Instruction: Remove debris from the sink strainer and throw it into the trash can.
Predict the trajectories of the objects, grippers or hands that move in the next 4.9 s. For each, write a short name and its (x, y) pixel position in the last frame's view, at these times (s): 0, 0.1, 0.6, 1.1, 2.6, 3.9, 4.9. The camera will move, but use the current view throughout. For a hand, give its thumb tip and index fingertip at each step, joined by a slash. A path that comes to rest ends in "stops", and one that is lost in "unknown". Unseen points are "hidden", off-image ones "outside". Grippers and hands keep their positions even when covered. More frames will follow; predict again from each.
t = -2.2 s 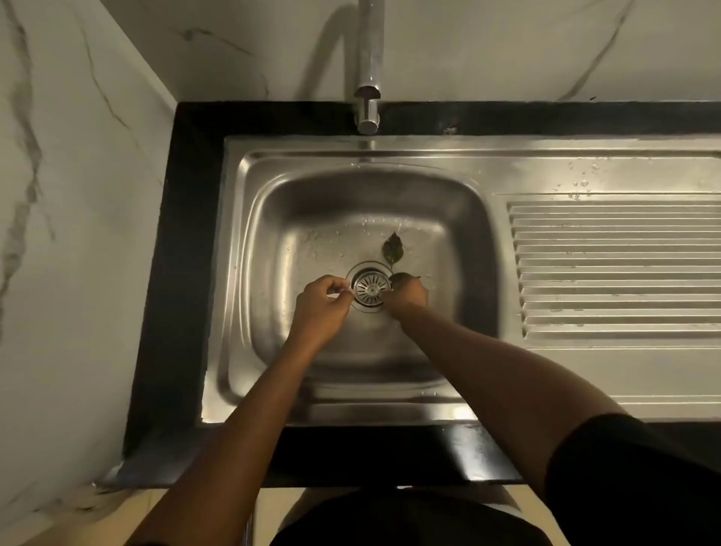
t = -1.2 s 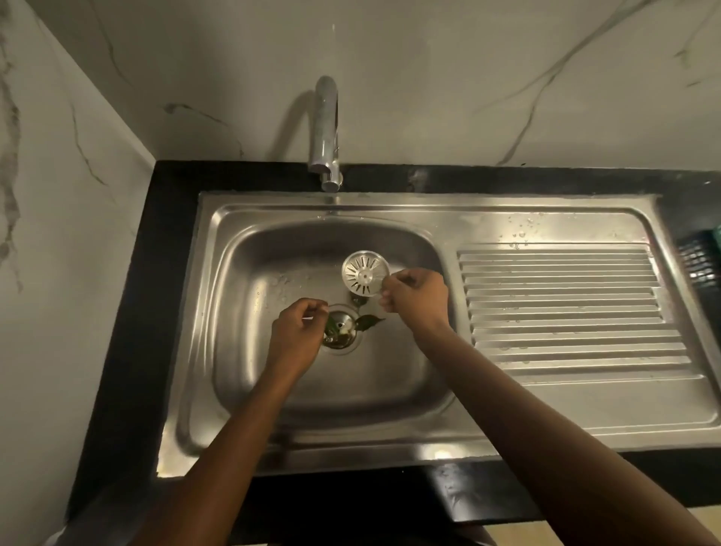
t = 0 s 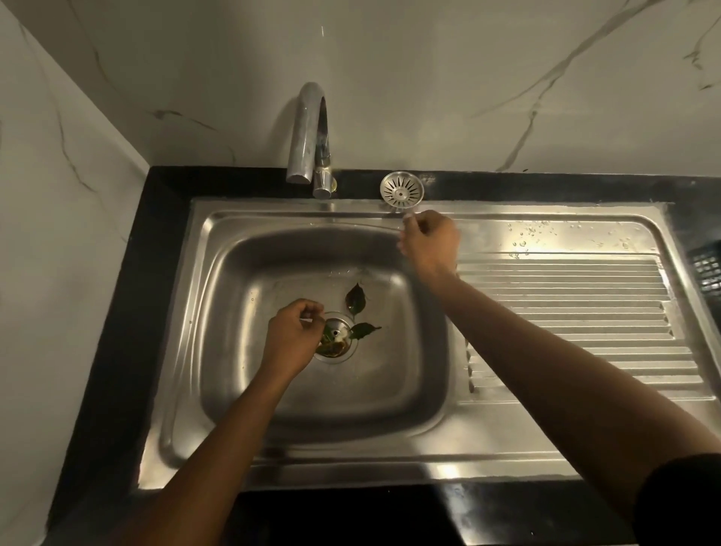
dark green leaves: (359, 313) (359, 313) (356, 320) (358, 329) (359, 347) outside hidden
clump of food scraps: (330, 342) (330, 342) (336, 338) (344, 338) (307, 355) outside outside
left hand: (319, 315)/(322, 308) (320, 323)/(321, 312) (333, 340)/(336, 322) (340, 349)/(345, 330) (316, 366)/(315, 351) outside outside/(211, 541)
right hand: (409, 218)/(405, 227) (373, 260)/(371, 263) (353, 331)/(345, 295) (370, 329)/(362, 322) (360, 348)/(363, 347) outside (231, 525)/(233, 510)

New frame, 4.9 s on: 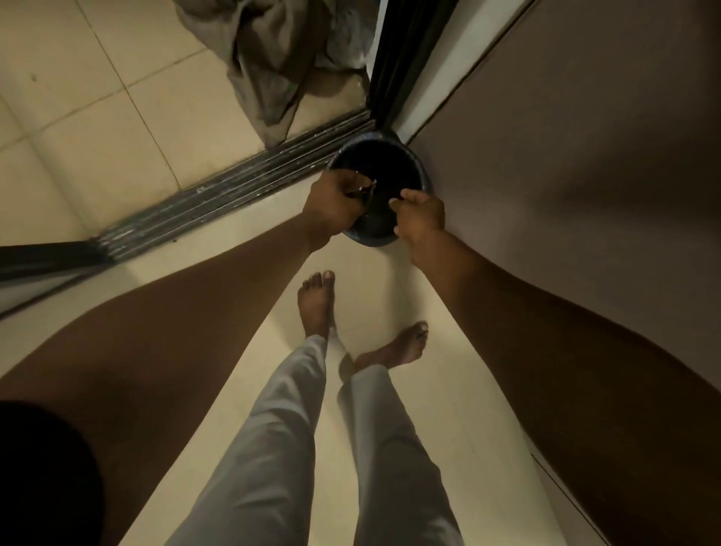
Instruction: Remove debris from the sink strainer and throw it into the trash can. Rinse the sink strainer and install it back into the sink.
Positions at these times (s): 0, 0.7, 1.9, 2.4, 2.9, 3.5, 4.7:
left hand: (359, 210)/(367, 187) (524, 205)/(529, 172) unknown
right hand: (390, 203)/(396, 195) (604, 295)/(595, 239) unknown

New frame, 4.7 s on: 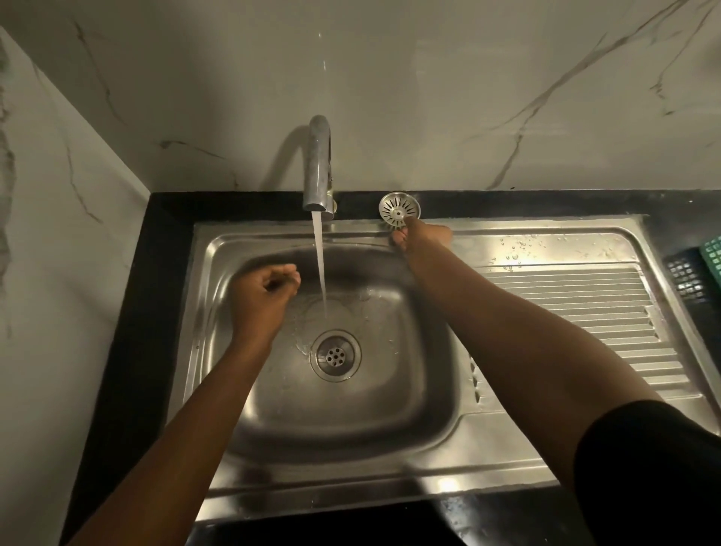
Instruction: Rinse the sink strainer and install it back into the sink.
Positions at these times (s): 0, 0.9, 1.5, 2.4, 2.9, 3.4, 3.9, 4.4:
round metal sink strainer: (399, 209) (327, 289) (298, 283) (313, 286) (331, 267) (319, 276) (314, 269) (330, 266)
left hand: (297, 280)/(294, 269) (310, 301)/(314, 293) (280, 303)/(274, 294) (291, 297)/(286, 291) (303, 273)/(302, 264) (294, 272)/(294, 261) (294, 283)/(293, 275) (305, 267)/(304, 260)
right hand: (404, 219)/(413, 228) (348, 274)/(346, 283) (319, 272)/(316, 266) (336, 272)/(329, 266) (353, 257)/(350, 247) (342, 264)/(338, 261) (331, 249)/(323, 241) (354, 255)/(347, 245)

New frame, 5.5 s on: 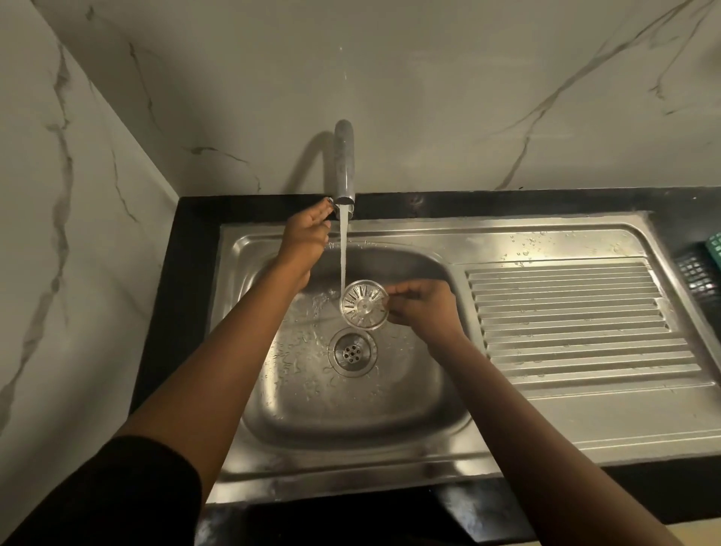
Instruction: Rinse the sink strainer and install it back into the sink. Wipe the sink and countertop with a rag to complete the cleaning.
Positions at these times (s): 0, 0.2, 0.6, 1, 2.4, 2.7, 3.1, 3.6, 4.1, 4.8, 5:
round metal sink strainer: (365, 305) (363, 299) (364, 295) (359, 306) (352, 352) stops
left hand: (324, 236)/(325, 213) (328, 238)/(333, 208) (340, 249)/(339, 226) (331, 311)/(332, 307) (331, 354)/(336, 352) (331, 356)/(337, 352) (339, 345)/(343, 345) (360, 352)/(361, 350) (447, 374)/(453, 371) (695, 398)/(712, 408) (709, 381)/outside
right hand: (387, 303)/(384, 296) (385, 298)/(382, 293) (385, 296)/(385, 291) (381, 308)/(380, 301) (375, 347)/(369, 342) (376, 348)/(369, 342) (376, 351)/(367, 344) (387, 363)/(378, 352) (490, 377)/(482, 368) outside outside

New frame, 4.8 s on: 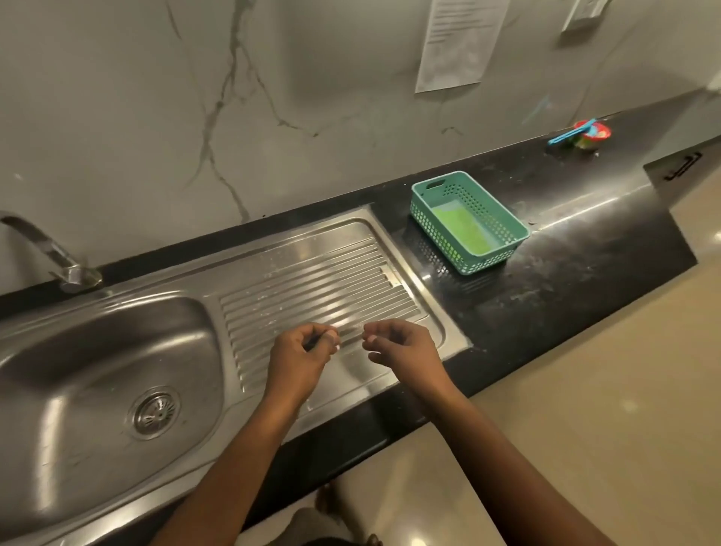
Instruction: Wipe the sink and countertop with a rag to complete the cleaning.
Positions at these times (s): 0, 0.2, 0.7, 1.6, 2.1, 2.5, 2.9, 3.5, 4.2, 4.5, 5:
green cleaning cloth: (462, 227) (462, 227) (462, 227) (466, 229) (452, 169) (397, 209) (380, 226) (402, 279) (423, 253) (378, 276) (265, 338)
left hand: (332, 333)/(340, 335) (349, 315)/(357, 313) (397, 279)/(403, 277) (400, 285)/(406, 282) (379, 280)/(383, 278) (360, 292)/(365, 287) (342, 297)/(347, 292) (341, 298)/(346, 295) (310, 309)/(315, 306) (282, 318)/(287, 314) (242, 326)/(246, 322)
right hand: (374, 341)/(366, 333) (386, 323)/(380, 313) (434, 244)/(429, 238) (472, 228)/(475, 230) (472, 148)/(450, 161) (397, 202)/(394, 192) (372, 247)/(366, 227) (389, 300)/(390, 277) (420, 232)/(416, 247) (359, 293)/(366, 271) (239, 381)/(235, 354)

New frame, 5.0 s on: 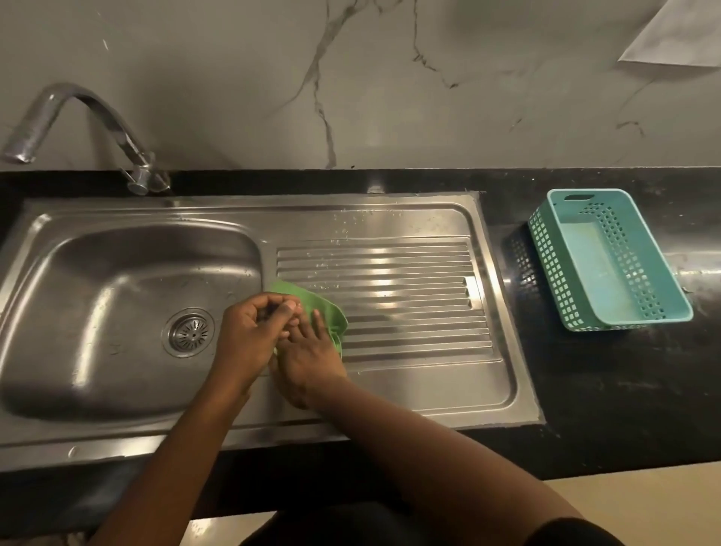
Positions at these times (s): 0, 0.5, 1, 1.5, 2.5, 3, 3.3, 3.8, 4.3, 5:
green cleaning cloth: (310, 315) (397, 311) (432, 305) (295, 307) (322, 296) (339, 299) (446, 290) (293, 294) (397, 278) (310, 275)
left hand: (290, 305)/(295, 304) (271, 303)/(280, 300) (262, 304)/(270, 303) (262, 299)/(268, 296) (261, 291)/(268, 290) (264, 288)/(270, 288) (261, 293)/(268, 291) (254, 300)/(259, 299) (256, 303)/(263, 302) (252, 298)/(259, 296)
right hand: (270, 355)/(275, 320) (386, 344)/(380, 309) (393, 305)/(426, 287) (251, 340)/(256, 308) (285, 311)/(306, 282) (333, 331)/(321, 300) (430, 311)/(429, 282) (261, 330)/(257, 299) (385, 299)/(381, 275) (278, 289)/(288, 269)

